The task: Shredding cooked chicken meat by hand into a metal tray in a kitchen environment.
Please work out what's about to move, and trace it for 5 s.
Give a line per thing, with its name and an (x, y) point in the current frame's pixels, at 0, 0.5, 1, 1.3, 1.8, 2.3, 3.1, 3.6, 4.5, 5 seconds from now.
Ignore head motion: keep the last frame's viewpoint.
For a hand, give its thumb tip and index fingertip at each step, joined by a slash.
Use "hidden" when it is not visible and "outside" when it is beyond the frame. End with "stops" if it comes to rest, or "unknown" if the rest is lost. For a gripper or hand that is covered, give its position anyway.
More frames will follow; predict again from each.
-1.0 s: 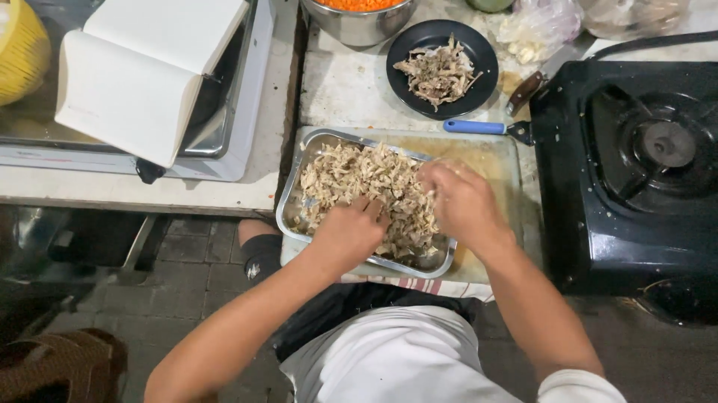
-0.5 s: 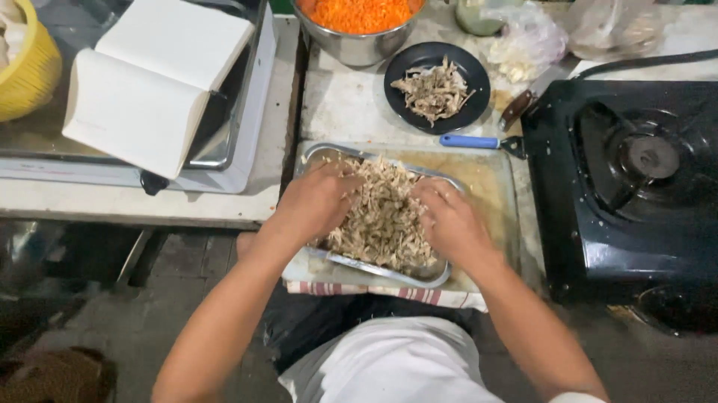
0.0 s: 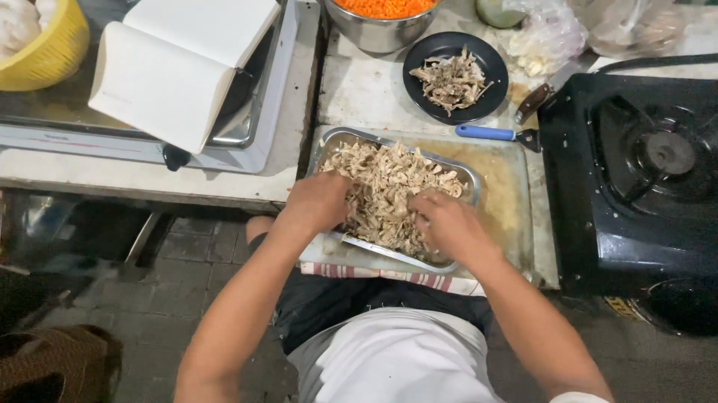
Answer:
left hand: (346, 210)/(346, 198) (343, 191)/(349, 179) (352, 195)/(365, 181) (370, 232)/(378, 212) (364, 211)/(369, 211) (360, 207)/(377, 181) (385, 257)/(396, 235) (387, 260)/(396, 239) (397, 229)/(401, 187) (392, 214)/(362, 135)
right hand: (415, 218)/(411, 207) (424, 224)/(414, 212) (412, 216)/(407, 209) (435, 201)/(426, 191) (438, 193)/(435, 188) (419, 205)/(417, 193) (408, 210)/(410, 203) (391, 198)/(381, 188) (431, 186)/(435, 173) (390, 226)/(383, 218)

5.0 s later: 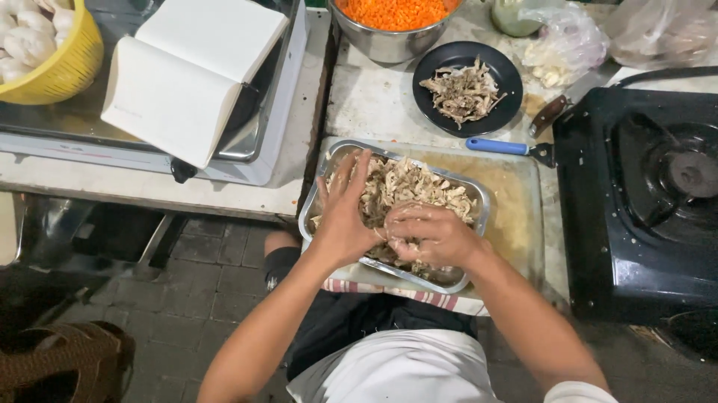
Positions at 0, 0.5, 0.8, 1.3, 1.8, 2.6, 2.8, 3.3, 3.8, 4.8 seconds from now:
left hand: (395, 231)/(367, 150) (423, 240)/(435, 230) (420, 241)/(425, 234) (416, 207)/(411, 182) (421, 216)/(424, 212) (400, 204)/(403, 202) (433, 222)/(437, 201) (416, 217)/(422, 216) (456, 232)/(464, 227) (394, 191)/(391, 172)
right hand: (393, 242)/(386, 234) (406, 224)/(411, 197) (407, 231)/(427, 193) (450, 191)/(424, 188) (481, 201)/(430, 213) (500, 190)/(452, 154) (506, 192)/(462, 151) (526, 192)/(476, 147) (523, 184)/(477, 145) (473, 225)/(469, 196)

